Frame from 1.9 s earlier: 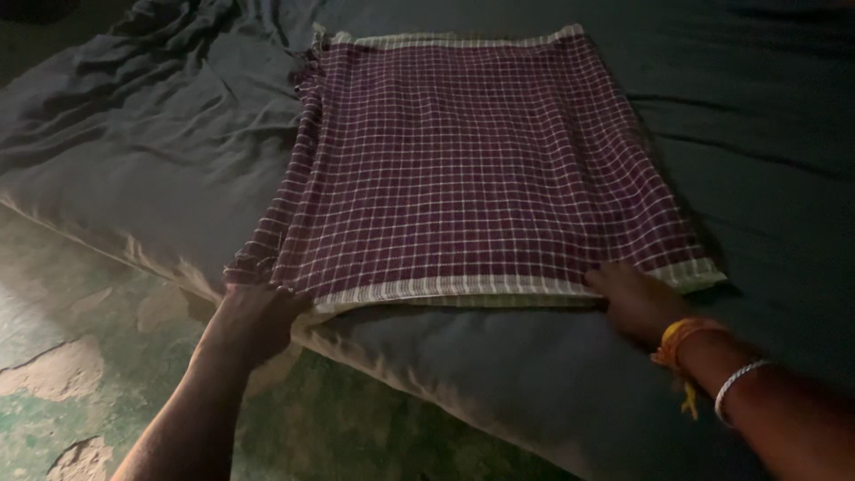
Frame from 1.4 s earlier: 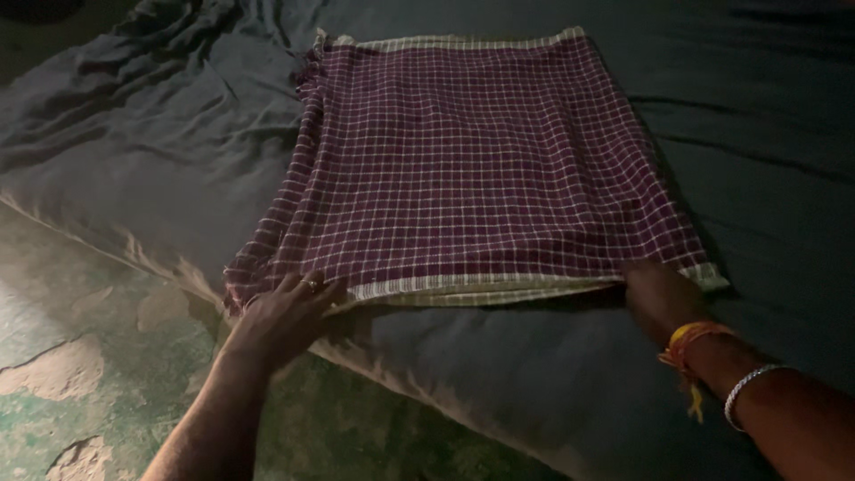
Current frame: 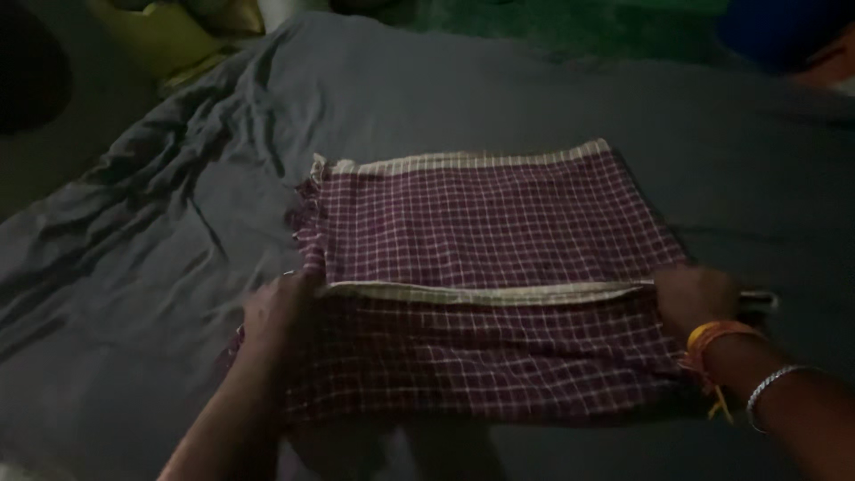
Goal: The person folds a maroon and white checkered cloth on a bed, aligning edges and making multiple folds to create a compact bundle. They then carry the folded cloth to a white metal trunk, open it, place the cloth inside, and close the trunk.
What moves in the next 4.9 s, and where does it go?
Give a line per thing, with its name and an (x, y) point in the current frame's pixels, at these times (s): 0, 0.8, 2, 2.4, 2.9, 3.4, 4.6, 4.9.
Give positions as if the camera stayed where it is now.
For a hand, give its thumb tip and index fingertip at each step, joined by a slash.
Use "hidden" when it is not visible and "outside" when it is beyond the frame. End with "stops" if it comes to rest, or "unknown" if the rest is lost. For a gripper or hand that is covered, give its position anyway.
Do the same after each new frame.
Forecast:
maroon and white checkered cloth: (488, 283) (487, 271) (504, 267) (512, 258) (490, 228) (472, 225) (517, 247) (564, 244)
left hand: (311, 297)/(314, 287) (317, 209)/(310, 208) (342, 244)/(298, 239) (325, 271)/(276, 310) (282, 287)/(264, 304) (243, 300)/(212, 317) (455, 200)/(451, 169) (640, 270)/(640, 227)
right hand: (675, 294)/(680, 300) (664, 216)/(678, 215) (591, 228)/(611, 204) (599, 281)/(624, 244) (609, 317)/(603, 261) (658, 278)/(644, 240) (610, 308)/(605, 272) (650, 314)/(663, 287)

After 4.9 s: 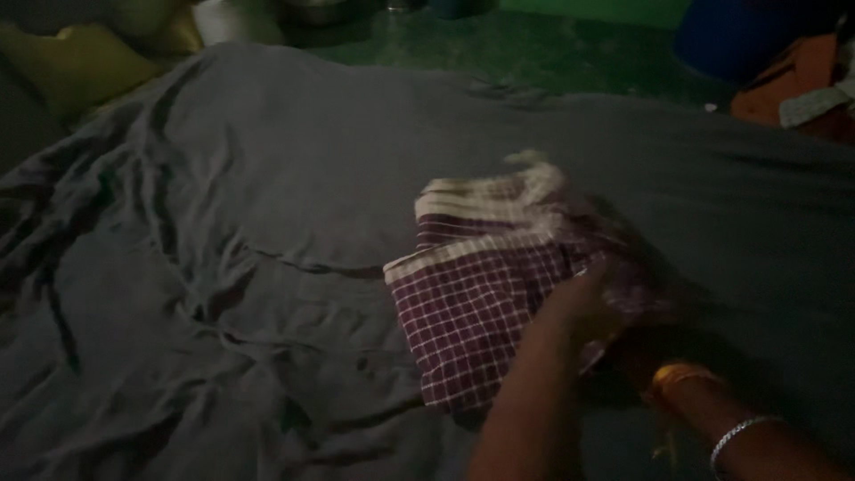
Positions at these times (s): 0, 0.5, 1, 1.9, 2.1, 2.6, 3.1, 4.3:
maroon and white checkered cloth: (521, 283) (530, 289) (528, 285) (499, 253) (503, 256) (517, 259) (514, 263) (524, 230)
left hand: (605, 314)/(600, 263) (503, 405)/(503, 342) (478, 388)/(485, 362) (388, 245)/(372, 225) (424, 274)/(401, 267) (435, 256)/(402, 268) (417, 259)/(398, 227) (425, 201)/(405, 189)
right hand: (617, 355)/(627, 322) (606, 383)/(567, 317) (612, 370)/(573, 331) (572, 215)/(580, 174) (553, 255)/(566, 224) (559, 255)/(598, 228) (574, 235)/(589, 216) (605, 176)/(637, 166)

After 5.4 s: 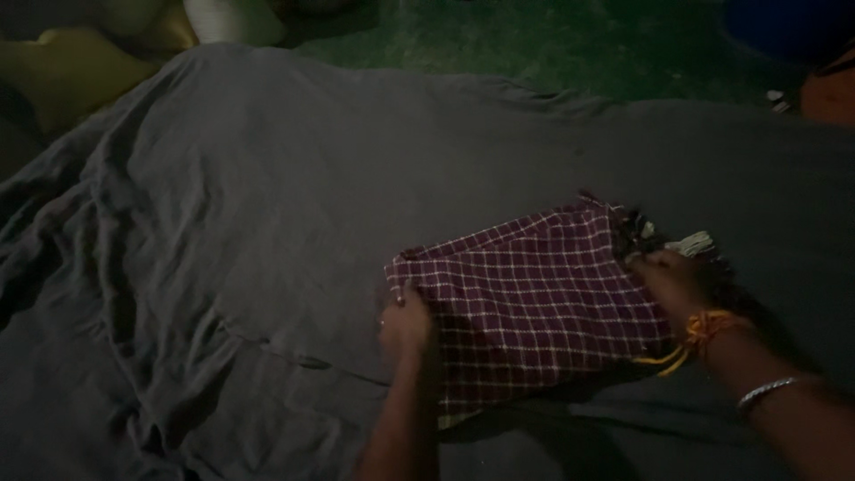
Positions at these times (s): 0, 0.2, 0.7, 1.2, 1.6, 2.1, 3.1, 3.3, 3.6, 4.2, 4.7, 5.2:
maroon and white checkered cloth: (537, 305) (536, 303) (531, 281) (532, 296) (531, 288) (527, 287) (537, 300) (533, 300) (532, 290) (530, 295) stops
left hand: (402, 280)/(401, 308) (400, 271)/(387, 283) (390, 258)/(393, 258) (408, 281)/(383, 316) (407, 326)/(392, 335) (423, 295)/(399, 320) (421, 266)/(381, 275) (421, 266)/(383, 279) (415, 262)/(382, 282) (409, 275)/(396, 298) (402, 309)/(399, 324) (409, 246)/(408, 261)
right hand: (630, 260)/(643, 273) (641, 246)/(653, 249) (665, 196)/(673, 203) (633, 247)/(675, 242) (644, 256)/(653, 267) (596, 270)/(626, 239) (583, 238)/(627, 228) (588, 227)/(619, 225) (597, 220)/(652, 223) (627, 238)/(660, 248) (646, 241)/(659, 253) (622, 193)/(617, 193)

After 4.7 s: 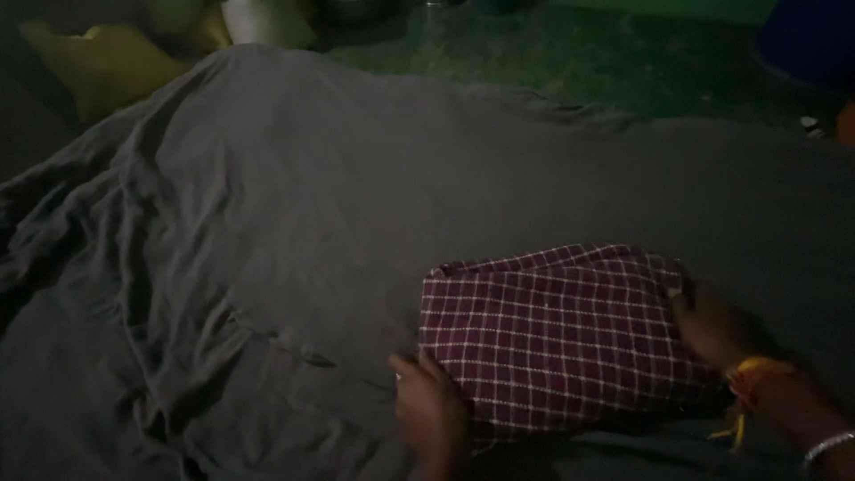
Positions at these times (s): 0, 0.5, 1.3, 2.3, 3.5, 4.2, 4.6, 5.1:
maroon and white checkered cloth: (561, 341) (560, 344) (560, 330) (534, 315) (540, 314) (539, 318) (536, 325) (531, 327)
left hand: (420, 351)/(416, 367) (429, 285)/(427, 300) (453, 277)/(443, 290) (456, 313)/(444, 333) (456, 304)/(390, 338) (448, 318)/(392, 345) (443, 336)/(398, 353) (444, 338)/(448, 341)
right hand: (676, 284)/(690, 296) (652, 235)/(645, 234) (594, 217)/(596, 220) (598, 253)/(645, 233) (585, 268)/(640, 268) (598, 276)/(621, 271) (597, 293)/(646, 276) (597, 301)/(637, 291)

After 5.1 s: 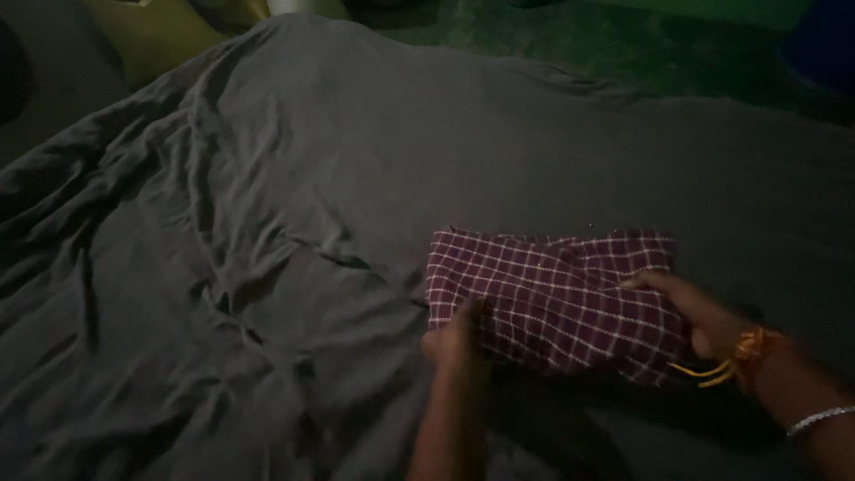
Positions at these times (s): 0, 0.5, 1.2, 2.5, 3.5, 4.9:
maroon and white checkered cloth: (554, 302) (563, 319) (582, 354) (564, 319) (544, 296) (526, 281)
left hand: (472, 294)/(473, 304) (468, 312)/(481, 305) (480, 298)/(463, 324) (518, 320)/(537, 311) (511, 275)/(487, 266) (514, 284)/(478, 266)
right hand: (623, 286)/(665, 288) (642, 296)/(652, 299) (673, 284)/(672, 284) (727, 345)/(697, 326) (611, 282)/(589, 261) (602, 328)/(590, 276)

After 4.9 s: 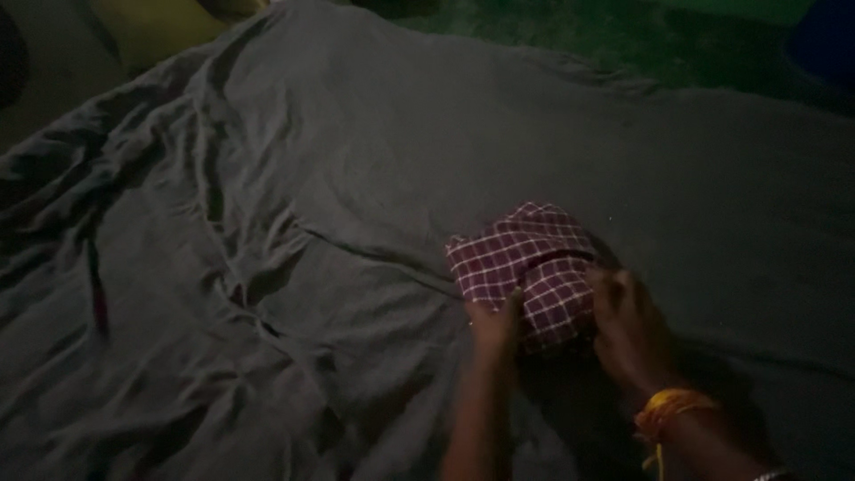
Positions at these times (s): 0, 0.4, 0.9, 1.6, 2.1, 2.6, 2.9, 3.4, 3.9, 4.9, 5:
maroon and white checkered cloth: (532, 278) (529, 281) (518, 269) (546, 289) (582, 306) (565, 306) (565, 298) (553, 298) (588, 320) outside outside
left hand: (522, 281)/(483, 262) (484, 279)/(436, 254) (524, 280)/(495, 256) (492, 270)/(459, 269) (556, 263)/(507, 252) (540, 279)/(483, 260) (542, 272)/(460, 274) (549, 291)/(460, 288) (587, 316)/(510, 294) (727, 432)/(675, 372) (749, 443)/(694, 379)
right hand: (608, 325)/(596, 272) (563, 240)/(580, 218) (536, 279)/(557, 241) (547, 265)/(590, 267) (612, 262)/(580, 282) (606, 275)/(627, 292) (605, 286)/(631, 285) (629, 286)/(629, 285) (696, 318)/(665, 327) outside/(805, 390) outside/(823, 397)

